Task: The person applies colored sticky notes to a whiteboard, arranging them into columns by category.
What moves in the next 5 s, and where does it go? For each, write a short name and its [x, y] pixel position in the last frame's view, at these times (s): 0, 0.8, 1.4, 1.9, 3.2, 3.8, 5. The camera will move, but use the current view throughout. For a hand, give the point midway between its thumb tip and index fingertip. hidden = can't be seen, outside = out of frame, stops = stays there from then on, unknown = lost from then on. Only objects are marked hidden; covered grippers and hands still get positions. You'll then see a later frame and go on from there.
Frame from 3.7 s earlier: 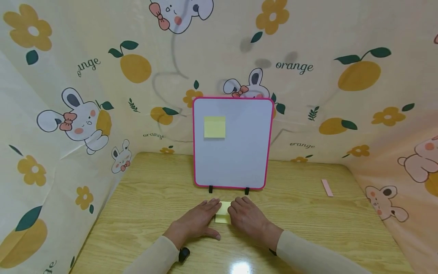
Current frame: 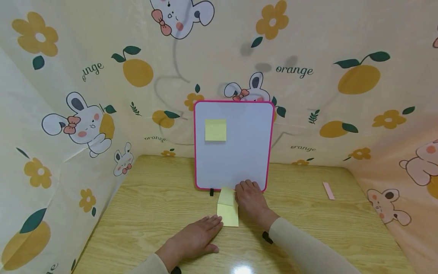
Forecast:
yellow sticky note: [227, 196] [231, 193] [228, 170] [218, 159] [213, 151] [213, 155] [211, 159]
right hand: [243, 193] [246, 191] [242, 175] [232, 164] [227, 157] [226, 161] [217, 163]

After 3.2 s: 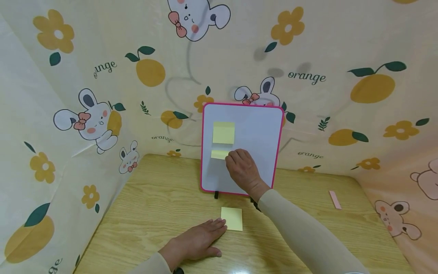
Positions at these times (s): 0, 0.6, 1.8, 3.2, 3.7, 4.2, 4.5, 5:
right hand: [234, 160] [233, 164] [224, 166] [228, 166] [228, 168] [228, 168] [229, 168] [223, 166]

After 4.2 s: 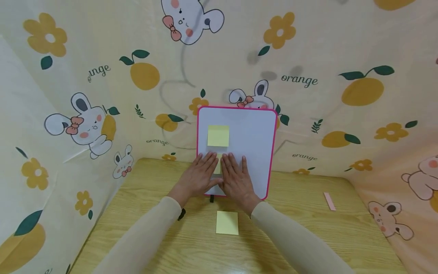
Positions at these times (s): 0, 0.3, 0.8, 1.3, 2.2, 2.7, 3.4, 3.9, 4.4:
right hand: [224, 170] [224, 171] [219, 168] [226, 168] [215, 170] [226, 170] [226, 183] [228, 186] [237, 192]

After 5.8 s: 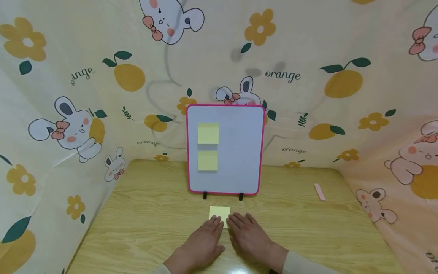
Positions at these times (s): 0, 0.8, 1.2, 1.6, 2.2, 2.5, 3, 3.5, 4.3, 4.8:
yellow sticky note pad: [220, 215] [206, 211] [201, 211] stops
narrow pink sticky note pad: [320, 191] [320, 191] [320, 191] [320, 191] [320, 191] [320, 191] [320, 191] [319, 189] [315, 190] [306, 191]
left hand: [228, 235] [213, 228] [208, 228] [207, 229] [206, 226] [208, 223] [213, 220] stops
right hand: [233, 227] [218, 222] [213, 224] [212, 224] [235, 218] [269, 207] [311, 199] [320, 198] [314, 200] [305, 203]

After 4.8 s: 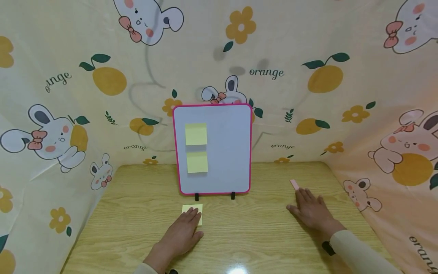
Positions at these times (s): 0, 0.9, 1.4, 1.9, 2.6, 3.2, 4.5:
narrow pink sticky note pad: [296, 186] [270, 196] [259, 200] [248, 205] [230, 213] [225, 214] [224, 219]
right hand: [296, 198] [273, 210] [262, 214] [249, 220] [232, 230] [228, 233] [230, 234]

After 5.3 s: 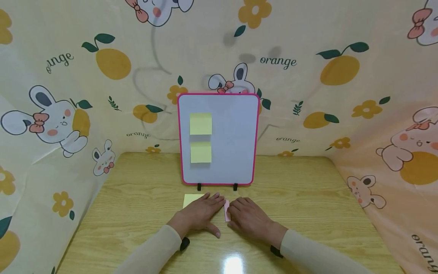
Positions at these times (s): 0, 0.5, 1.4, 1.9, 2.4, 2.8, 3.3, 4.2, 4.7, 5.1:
right hand: [234, 219] [233, 219] [234, 217] [234, 217] [233, 216] [234, 212] [234, 209] [234, 207] [234, 202] [234, 203]

